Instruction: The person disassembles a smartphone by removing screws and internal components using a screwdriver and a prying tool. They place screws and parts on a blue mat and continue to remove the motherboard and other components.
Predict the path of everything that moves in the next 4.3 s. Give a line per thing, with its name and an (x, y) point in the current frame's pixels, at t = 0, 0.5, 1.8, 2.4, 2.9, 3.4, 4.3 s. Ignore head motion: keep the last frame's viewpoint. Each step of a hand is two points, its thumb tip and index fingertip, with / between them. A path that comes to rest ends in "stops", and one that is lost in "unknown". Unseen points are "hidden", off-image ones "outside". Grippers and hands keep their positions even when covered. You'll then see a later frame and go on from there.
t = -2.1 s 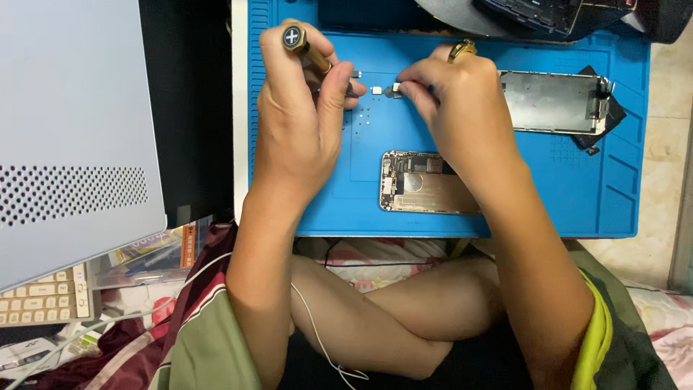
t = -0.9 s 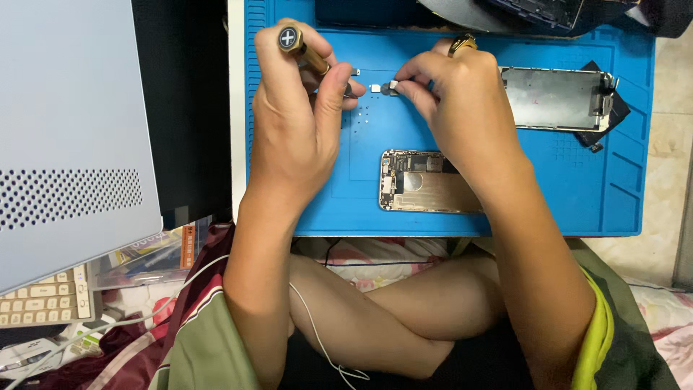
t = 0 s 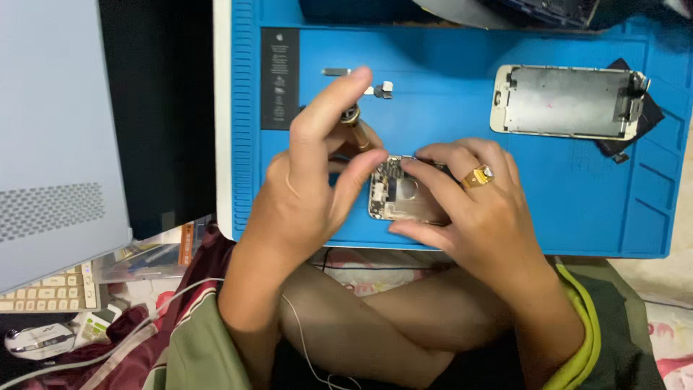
gold precision screwdriver: (360, 133) (353, 133) (380, 165) hidden hidden hidden (366, 142)
open phone rear housing: (433, 191) (453, 192) stops
left hand: (380, 156)/(352, 86) (369, 139)/(330, 84) (388, 176)/(383, 136) (397, 172)/(406, 142) (397, 172)/(411, 141) (384, 168)/(404, 138) (378, 163)/(351, 105)
right hand: (386, 227)/(408, 162) (395, 222)/(413, 162) (396, 221)/(417, 165) (394, 218)/(416, 165) (378, 221)/(403, 195) (376, 211)/(398, 198) (375, 215)/(396, 199)

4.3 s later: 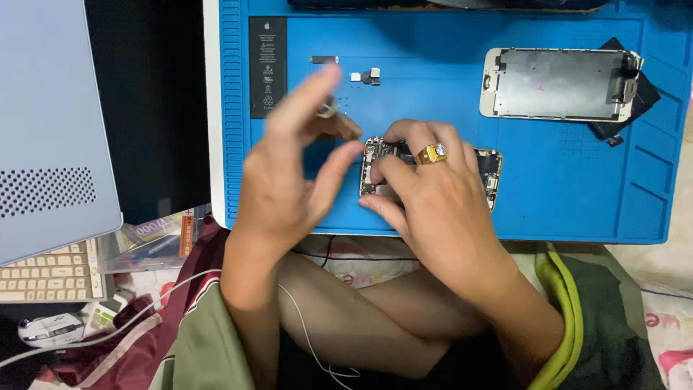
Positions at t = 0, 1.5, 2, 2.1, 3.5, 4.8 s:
gold precision screwdriver: (343, 125) (330, 120) (353, 124) (354, 125) hidden (335, 107)
left hand: (358, 147)/(323, 84) (349, 135)/(325, 88) (362, 140)/(347, 85) (365, 139)/(349, 84) (377, 146)/(391, 116) (355, 114)/(326, 66)
right hand: (361, 201)/(382, 184) (379, 182)/(389, 178) stops

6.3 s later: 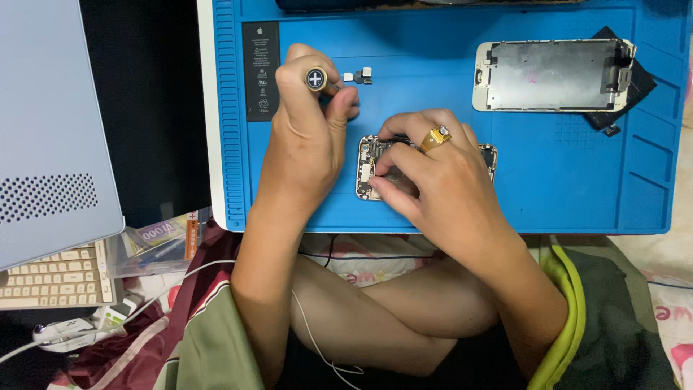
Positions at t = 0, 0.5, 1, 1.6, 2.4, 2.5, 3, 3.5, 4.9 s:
gold precision screwdriver: (328, 88) (288, 97) (336, 133) (355, 145) hidden hidden hidden (363, 154) (308, 127)
left hand: (346, 88)/(327, 83) (306, 86)/(283, 80) (350, 151)/(324, 99) (365, 164)/(349, 117) (365, 165)/(384, 143) (376, 170)/(384, 149) (369, 166)/(385, 144) (373, 166)/(373, 119) (327, 138)/(309, 105)
right hand: (371, 177)/(385, 173) (371, 178)/(385, 174) (376, 201)/(382, 155) (375, 197)/(380, 173) (373, 197)/(381, 162) (373, 196)/(379, 157) (371, 195)/(381, 157) (372, 198)/(383, 169) (374, 201)/(383, 173)

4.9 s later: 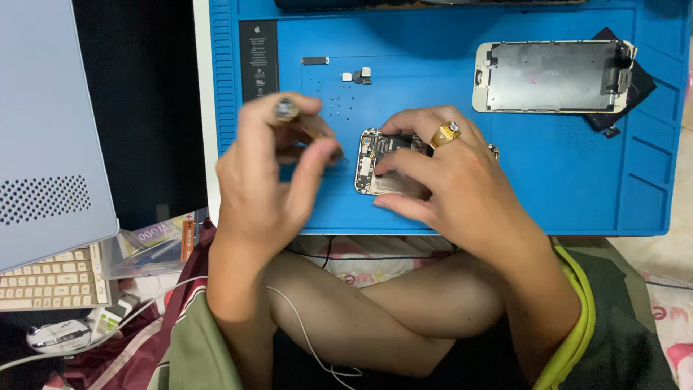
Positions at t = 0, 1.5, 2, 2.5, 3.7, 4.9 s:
gold precision screwdriver: (306, 128) hidden hidden hidden (305, 102) (269, 113)
left hand: (326, 139)/(308, 106) (362, 170)/(366, 149) (358, 172)/(371, 160) (354, 167)/(368, 157) (333, 101)/(305, 96) (298, 105)/(268, 101)
right hand: (374, 202)/(382, 174) (375, 201)/(383, 172) (372, 197)/(382, 161) (372, 198)/(384, 168) (374, 199)/(382, 173) (415, 153)/(431, 145)

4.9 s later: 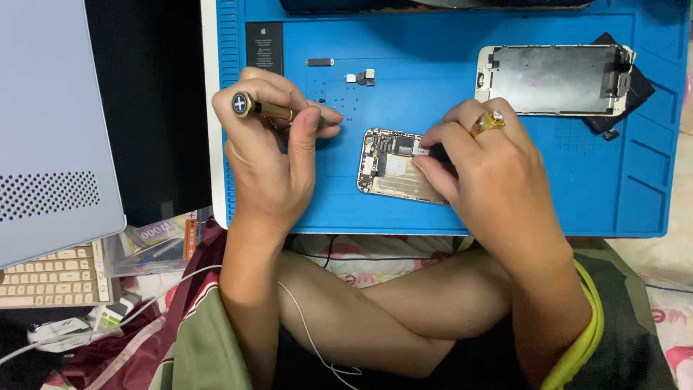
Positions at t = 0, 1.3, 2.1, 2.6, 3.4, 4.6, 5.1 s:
gold precision screwdriver: (277, 113) (277, 136) (342, 154) (328, 164) (276, 137) stops
black L-shaped motherboard: (420, 147) (418, 143) (416, 160) (416, 160) (438, 52) (413, 57) (408, 56)
left hand: (306, 105)/(277, 100) (298, 130)/(283, 122) (381, 163)/(359, 158) (366, 156)/(366, 149) (306, 120)/(312, 113) stops
right hand: (418, 154)/(434, 147) (421, 142)/(432, 146) (426, 152)/(427, 158) (435, 167)/(428, 165) (441, 66)/(449, 61) (422, 79)/(423, 65) (418, 80)/(417, 64)

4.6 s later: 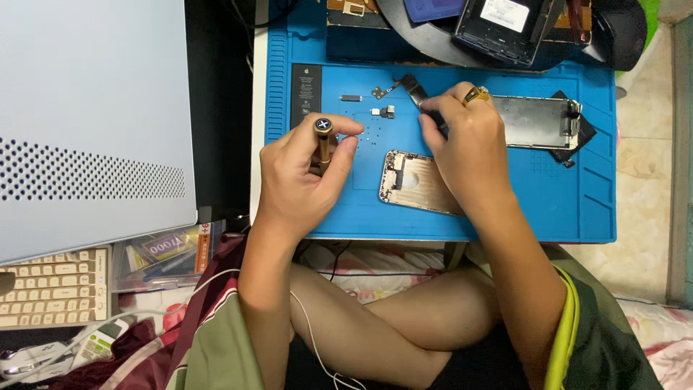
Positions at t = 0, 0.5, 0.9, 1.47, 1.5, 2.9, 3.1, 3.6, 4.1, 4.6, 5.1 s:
gold precision screwdriver: (324, 146) (323, 146) (312, 130) (358, 141) (360, 143) (368, 145) (367, 144) (364, 144) (339, 136) (322, 133) (321, 130)
tiny silver bracket: hidden hidden hidden (401, 158) (401, 158) (402, 163) (401, 162) (400, 163) (402, 162) (392, 146) (382, 131)
left hand: (349, 138)/(355, 133) (349, 138)/(355, 134) (333, 130)/(344, 122) (386, 153)/(367, 133) (388, 154)/(368, 135) (390, 152)/(375, 139) (391, 152)/(374, 138) (391, 151)/(373, 139) (363, 134)/(340, 126) (351, 130)/(326, 123) (349, 130)/(326, 121)
right hand: (425, 115)/(425, 105) (422, 116)/(421, 104) (428, 132)/(430, 125) (388, 210)/(404, 165) (388, 210)/(403, 165) (399, 170)/(404, 161) (389, 177)/(402, 166) (393, 171)/(403, 165) (405, 160)/(410, 164) (396, 130)/(399, 129) (391, 130)/(394, 132)

